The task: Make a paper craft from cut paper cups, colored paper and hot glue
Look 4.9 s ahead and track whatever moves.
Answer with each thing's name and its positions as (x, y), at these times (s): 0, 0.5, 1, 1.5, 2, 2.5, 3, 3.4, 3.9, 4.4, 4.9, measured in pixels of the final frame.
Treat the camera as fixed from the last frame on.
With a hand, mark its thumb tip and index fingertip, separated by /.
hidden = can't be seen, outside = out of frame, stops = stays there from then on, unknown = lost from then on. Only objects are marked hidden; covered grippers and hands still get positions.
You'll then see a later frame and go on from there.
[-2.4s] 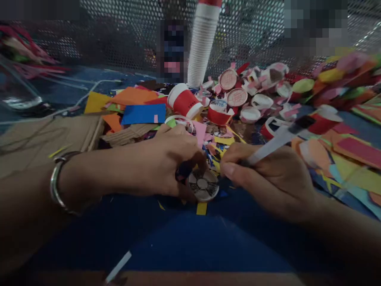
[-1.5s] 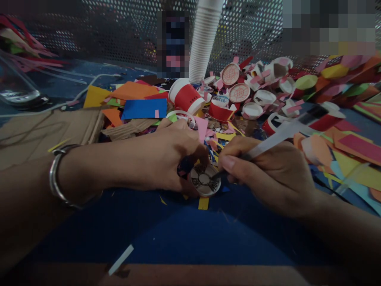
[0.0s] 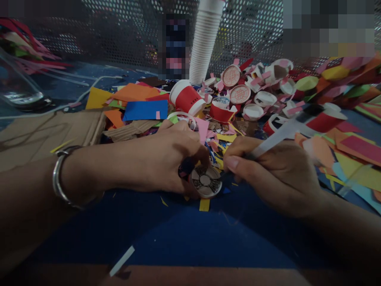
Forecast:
round paper cup base craft with black pattern and blue piece: (205, 180) (205, 180) (205, 180) (206, 180) (205, 181) (205, 181) (205, 181) (205, 180) (203, 151) (212, 147) (209, 143)
clear pen with black end: (273, 141) (275, 142) (277, 143) (275, 141) (264, 138) (258, 136) (261, 138) (316, 126) (261, 149) (275, 144) (278, 139)
right hand: (226, 157)/(230, 176) (226, 158)/(229, 178) (226, 159)/(232, 182) (229, 158)/(237, 181) (225, 156)/(235, 179) (222, 157)/(231, 179) (223, 158)/(230, 180) (248, 127)/(237, 144) (215, 143)/(219, 137) (224, 136)/(229, 129) (237, 127)/(233, 120)

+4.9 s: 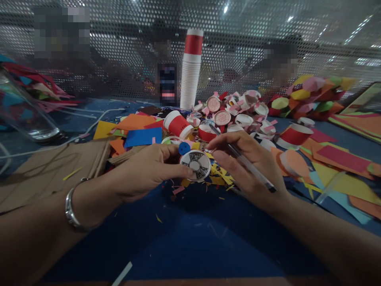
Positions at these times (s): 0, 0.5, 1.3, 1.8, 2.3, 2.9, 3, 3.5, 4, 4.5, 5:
round paper cup base craft with black pattern and blue piece: (195, 165) (188, 160) (192, 167) (194, 168) (195, 168) (196, 170) (196, 170) (197, 170) (194, 168) (195, 167) (191, 162)
clear pen with black end: (244, 160) (256, 166) (259, 184) (262, 188) (264, 190) (265, 193) (265, 194) (264, 196) (274, 191) (238, 168) (255, 163)
left hand: (201, 177)/(197, 168) (195, 173)/(196, 166) (201, 176)/(195, 176) (204, 181)/(202, 176) (206, 181)/(200, 178) (206, 181)/(198, 182) (205, 182)/(197, 182) (203, 182)/(197, 183) (204, 179)/(196, 180) (201, 180)/(194, 183) (197, 172)/(190, 177)
right hand: (214, 152)/(211, 146) (228, 151)/(208, 144) (218, 169)/(212, 169) (217, 169)/(211, 170) (218, 169)/(212, 169) (218, 171)/(211, 171) (217, 171)/(210, 172) (215, 174)/(209, 176) (225, 170)/(219, 173) (211, 158)/(211, 150) (223, 152)/(216, 144)

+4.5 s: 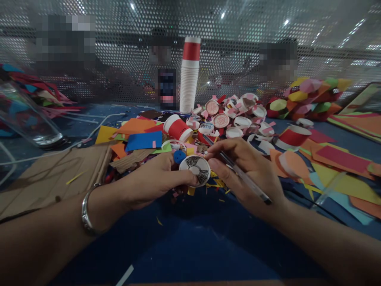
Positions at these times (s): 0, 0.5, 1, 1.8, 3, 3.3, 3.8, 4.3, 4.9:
round paper cup base craft with black pattern and blue piece: (195, 170) (191, 165) (189, 162) (187, 162) (191, 165) (195, 165) stops
clear pen with black end: (237, 170) (253, 165) (275, 178) (282, 181) (272, 206) (265, 212) (265, 210) (268, 211) (272, 213)
left hand: (201, 183)/(194, 186) (197, 175)/(191, 180) (192, 169)/(186, 173) (191, 170)/(185, 174) (204, 146)/(211, 153) (205, 146)/(216, 151) (202, 145)/(217, 148) (203, 148)/(214, 149) (203, 145)/(219, 149)
right hand: (210, 161)/(211, 153) (222, 155)/(215, 147) (227, 167)/(216, 169) (230, 167)/(217, 168) (223, 182)/(209, 182) (219, 187)/(204, 193) (218, 188)/(205, 194) (221, 185)/(206, 189) (225, 185)/(208, 190)

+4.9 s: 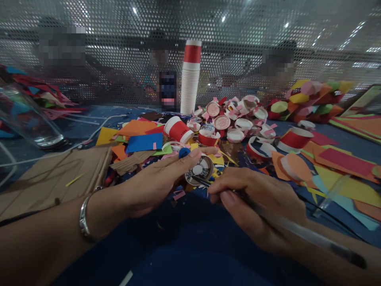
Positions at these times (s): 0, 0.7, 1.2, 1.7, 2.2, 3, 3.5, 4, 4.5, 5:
round paper cup base craft with black pattern and blue piece: (198, 169) (201, 173) (199, 172) (197, 171) (198, 173) (191, 164) stops
clear pen with black end: (276, 218) (275, 225) (285, 228) (284, 212) (281, 201) (283, 203) (281, 203) (277, 202) (276, 200) (285, 189)
left hand: (205, 147)/(221, 152) (209, 152)/(222, 153) (210, 151)/(221, 166) (207, 149)/(207, 174) (207, 149)/(209, 172) (198, 143)/(204, 157) (198, 146)/(204, 154) (203, 148)/(208, 158) (201, 151)/(205, 153) (202, 147)/(206, 163)
right hand: (226, 189)/(209, 194) (224, 195)/(208, 200) (230, 194)/(213, 202) (231, 183)/(216, 185) (231, 175)/(219, 175) (233, 176)/(220, 179) (230, 177)/(219, 182) (229, 175)/(219, 181) (231, 175)/(220, 179) (237, 160)/(226, 160)

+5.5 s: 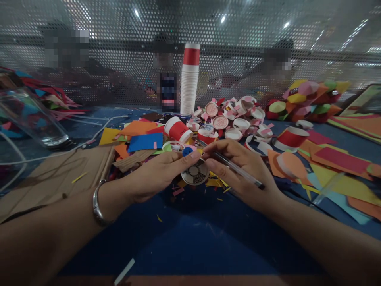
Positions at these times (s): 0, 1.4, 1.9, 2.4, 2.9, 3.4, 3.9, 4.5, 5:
round paper cup base craft with black pattern and blue piece: (194, 170) (196, 162) (195, 159) (194, 158) (194, 161) (194, 161) (195, 160) (198, 163) (197, 163)
clear pen with black end: (232, 165) (254, 190) (256, 189) (258, 186) (259, 183) (259, 186) (257, 191) (255, 192) (255, 193)
left hand: (205, 151)/(202, 180) (199, 150)/(204, 167) (197, 148)/(202, 164) (195, 147)/(202, 162) (195, 149)/(202, 166) (199, 148)/(200, 166) (199, 148)/(201, 166) (200, 151)/(203, 167) (201, 152)/(205, 166)
right hand: (203, 165)/(205, 153) (218, 175)/(208, 177) (219, 173)/(211, 176) (225, 168)/(216, 172) (225, 167)/(215, 170) (225, 168)/(215, 173) (221, 173)/(211, 176) (218, 175)/(209, 178) (219, 176)/(210, 179)

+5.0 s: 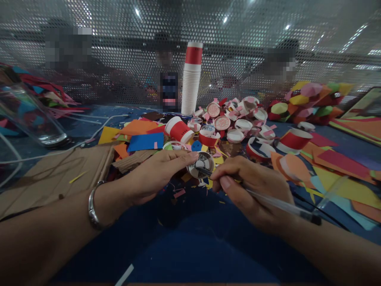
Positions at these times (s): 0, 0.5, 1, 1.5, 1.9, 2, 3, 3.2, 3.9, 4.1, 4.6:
clear pen with black end: (262, 198) (264, 197) (263, 199) (263, 202) (262, 201) (264, 202) (268, 203) stops

